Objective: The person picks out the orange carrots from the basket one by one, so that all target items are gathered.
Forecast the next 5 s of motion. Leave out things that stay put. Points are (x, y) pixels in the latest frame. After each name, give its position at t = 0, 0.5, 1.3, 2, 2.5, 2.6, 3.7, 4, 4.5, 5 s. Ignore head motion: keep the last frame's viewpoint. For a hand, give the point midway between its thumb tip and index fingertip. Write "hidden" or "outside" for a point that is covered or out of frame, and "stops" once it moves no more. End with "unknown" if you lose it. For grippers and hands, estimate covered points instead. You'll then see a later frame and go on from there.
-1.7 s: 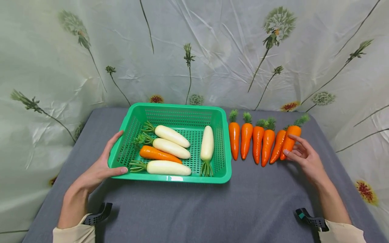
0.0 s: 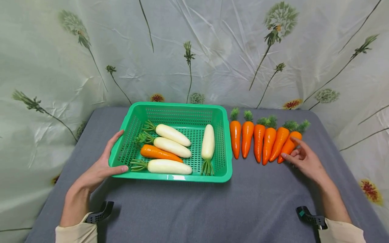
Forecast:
right hand: (288, 147) (287, 145) (265, 132) (240, 123) (226, 120) (223, 119) (193, 117) (187, 118) (176, 122) (167, 131)

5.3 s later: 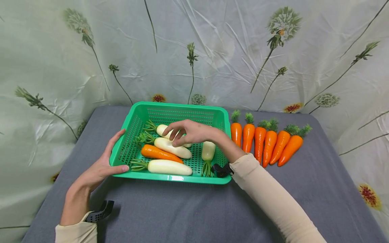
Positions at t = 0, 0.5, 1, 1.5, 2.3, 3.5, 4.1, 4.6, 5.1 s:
orange carrot with green top: (160, 154) (160, 154) (163, 152) (164, 155) (163, 150) (179, 113) (195, 108) (209, 107) (224, 108)
right hand: (166, 141) (162, 153) (166, 157) (167, 159) (168, 157) (182, 123) (197, 117) (211, 115) (226, 115)

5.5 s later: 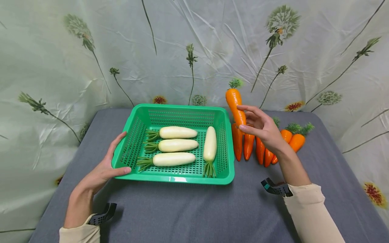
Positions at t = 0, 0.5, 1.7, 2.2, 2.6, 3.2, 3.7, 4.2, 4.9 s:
orange carrot with green top: (237, 109) (251, 110) (282, 128) (290, 135) (297, 139) (302, 144) (307, 147) (304, 151) (302, 153)
right hand: (239, 117) (252, 118) (282, 136) (291, 141) (295, 144) (298, 150) (301, 152) (300, 153) (297, 152)

